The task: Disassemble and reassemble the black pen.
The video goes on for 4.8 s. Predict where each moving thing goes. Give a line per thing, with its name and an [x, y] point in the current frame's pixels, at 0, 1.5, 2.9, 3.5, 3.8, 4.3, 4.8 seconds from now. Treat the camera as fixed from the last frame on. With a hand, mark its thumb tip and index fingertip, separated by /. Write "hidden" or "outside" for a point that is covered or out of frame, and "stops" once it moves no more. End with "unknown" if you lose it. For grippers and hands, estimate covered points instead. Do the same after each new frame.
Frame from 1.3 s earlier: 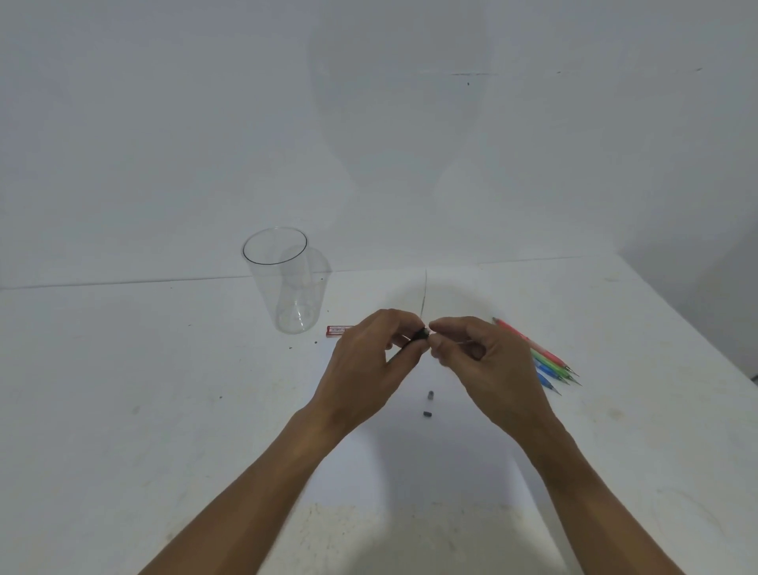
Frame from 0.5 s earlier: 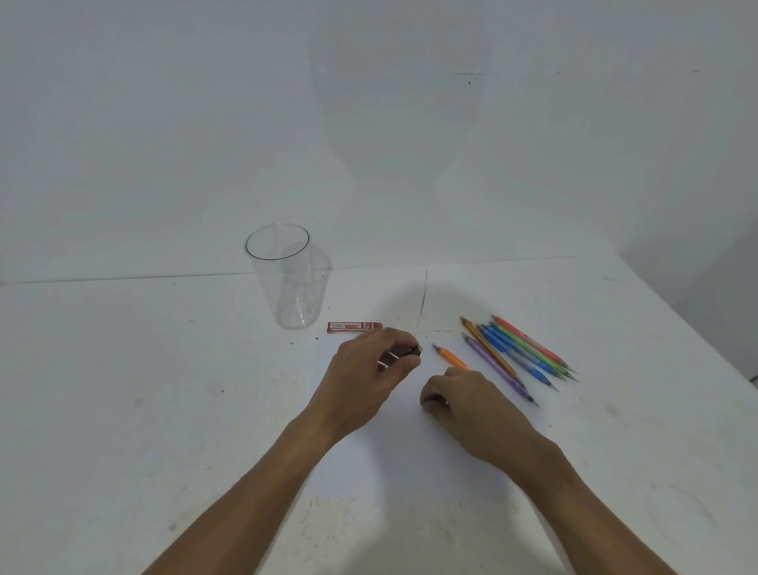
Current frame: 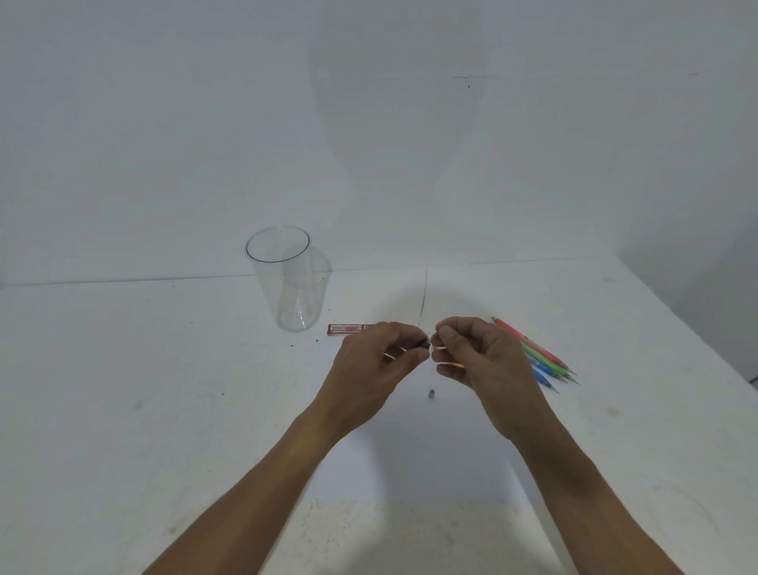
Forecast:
black pen: [405, 350] [402, 351] [442, 333] [481, 328] stops
small gray pen cap: [431, 394] [428, 345] hidden hidden hidden hidden hidden
left hand: [422, 348]/[427, 343] [419, 350]/[425, 344] [428, 356]/[430, 355] [398, 340]/[432, 368] [395, 333]/[433, 363] stops
right hand: [444, 332]/[436, 329] [442, 337]/[434, 330] [478, 300]/[464, 305] [527, 291]/[506, 308] stops

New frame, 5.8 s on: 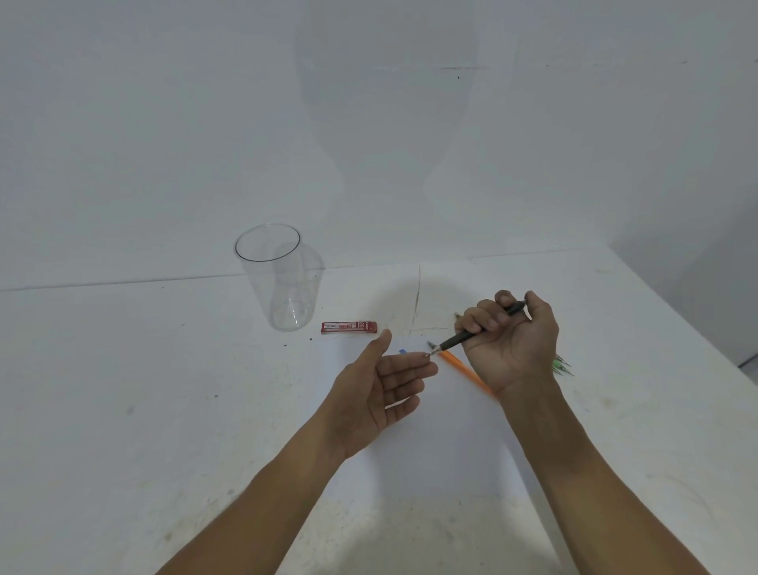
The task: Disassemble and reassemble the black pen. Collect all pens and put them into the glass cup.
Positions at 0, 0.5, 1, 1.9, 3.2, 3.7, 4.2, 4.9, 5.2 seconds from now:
black pen: [477, 327] [477, 327] [479, 327] [438, 337] [450, 372] [450, 372] [450, 372] [465, 380] [456, 372]
bunch of colored pens: [558, 364] [558, 364] [558, 364] [558, 364] [558, 364] [558, 364] [504, 324] [496, 347] [497, 349]
blue lead refill case: [402, 352] [402, 352] [402, 352] [393, 364] [391, 335] [392, 324] stops
left hand: [392, 332]/[429, 360] [394, 331]/[430, 361] [389, 330]/[431, 360] [391, 366]/[392, 352] [370, 335]/[375, 326] [356, 326]/[369, 315] [429, 361]/[424, 316] [455, 369]/[463, 328] [460, 372]/[464, 336]
right hand: [521, 293]/[505, 305] [519, 299]/[504, 305] [522, 300]/[509, 305] [432, 335]/[429, 329] [411, 319]/[405, 314] [417, 306]/[412, 308] [453, 341]/[493, 319] [454, 377]/[464, 326] [457, 379]/[486, 328]

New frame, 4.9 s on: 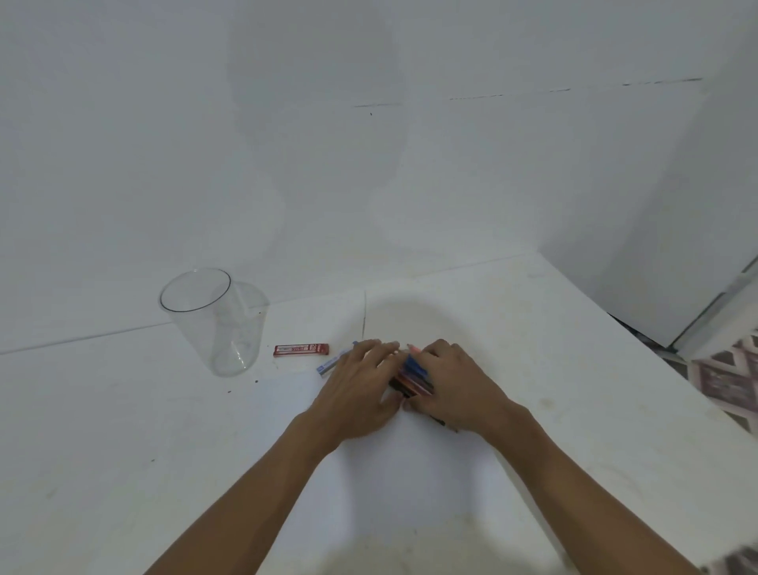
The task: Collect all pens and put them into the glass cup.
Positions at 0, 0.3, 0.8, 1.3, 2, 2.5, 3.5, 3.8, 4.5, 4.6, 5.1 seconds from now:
bunch of colored pens: [416, 376] [421, 380] [413, 396] [411, 398] [391, 404] [337, 367] [259, 405] [248, 412] [214, 407] [181, 403] [35, 293]
left hand: [402, 392]/[406, 349] [407, 395]/[408, 357] [411, 400]/[411, 357] [409, 390]/[401, 374] [402, 392]/[386, 386] [356, 378]/[352, 376] [327, 363]/[346, 358] [315, 365]/[337, 355] [300, 368]/[319, 358] [289, 358]/[315, 350] [224, 318]/[125, 297]
right hand: [400, 401]/[407, 347] [404, 402]/[429, 346] [403, 403]/[407, 372] [409, 399]/[422, 378] [404, 385]/[412, 373] [373, 364]/[373, 291] [344, 309]/[354, 318] [308, 322]/[320, 329] [306, 330]/[309, 325] [306, 323]/[304, 312] [224, 238]/[219, 236]

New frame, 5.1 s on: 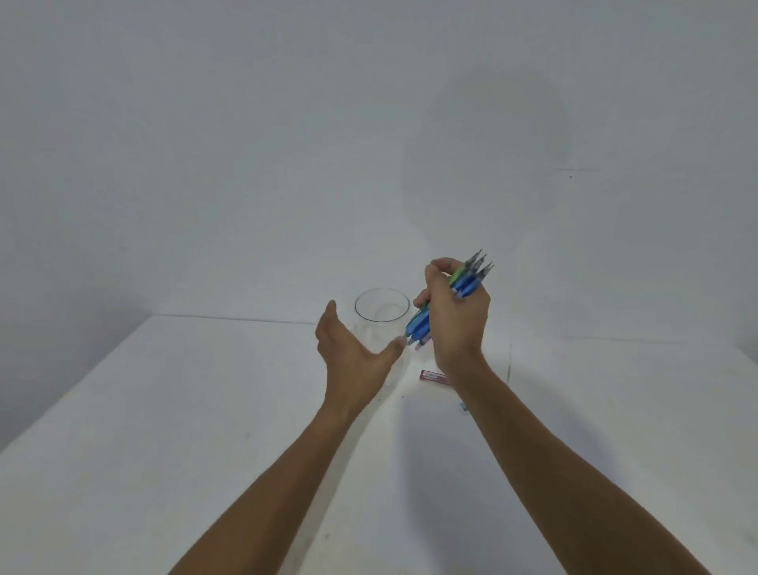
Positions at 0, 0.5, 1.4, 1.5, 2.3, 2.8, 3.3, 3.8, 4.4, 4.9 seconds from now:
bunch of colored pens: [444, 302] [424, 290] [409, 341] [402, 346] [394, 335] [395, 336] [398, 336] [402, 334] [397, 334] [390, 334]
blue lead refill case: [464, 407] [464, 407] [464, 407] [464, 407] [464, 407] [472, 397] [464, 366] [416, 305] hidden hidden
red lead refill case: [437, 378] [437, 378] [437, 378] [437, 378] [467, 382] [469, 395] [461, 363] [409, 303] [394, 319] [392, 313]
clear glass cup: [383, 327] [392, 334] [404, 335] [397, 333] [394, 326] [396, 328] [399, 328] [403, 329] [397, 329] [391, 326]
left hand: [405, 335]/[335, 299] [417, 353]/[386, 306] [423, 347]/[388, 305] [419, 344]/[381, 305] [416, 335]/[381, 303] [418, 336]/[379, 304] [422, 338]/[381, 303] [423, 338]/[390, 302] [418, 337]/[388, 304] [420, 345]/[377, 311]
right hand: [433, 270]/[431, 268] [416, 254]/[415, 273] [384, 333]/[414, 298] [413, 311]/[434, 292] [468, 379]/[466, 373] [470, 397]/[463, 386] [455, 370]/[466, 372] [425, 295]/[414, 282] [412, 301]/[396, 294] [439, 429]/[448, 405]

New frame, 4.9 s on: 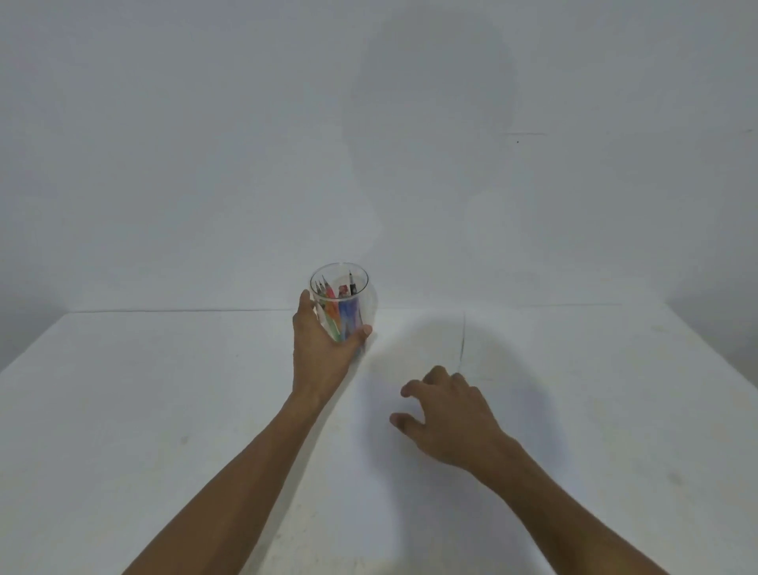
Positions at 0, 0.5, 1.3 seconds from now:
black pen: [354, 299] [354, 297] [350, 280]
bunch of colored pens: [339, 317] [338, 316] [338, 298]
red lead refill case: [343, 293] [344, 291] [340, 271]
clear glass cup: [341, 308] [340, 305] [339, 288]
white sheet of paper: [445, 462] [462, 416] [450, 353]
left hand: [371, 326]/[324, 293] [358, 337]/[322, 312] [356, 312]/[318, 294]
right hand: [393, 412]/[402, 386] [410, 395]/[418, 363] [404, 343]/[413, 318]

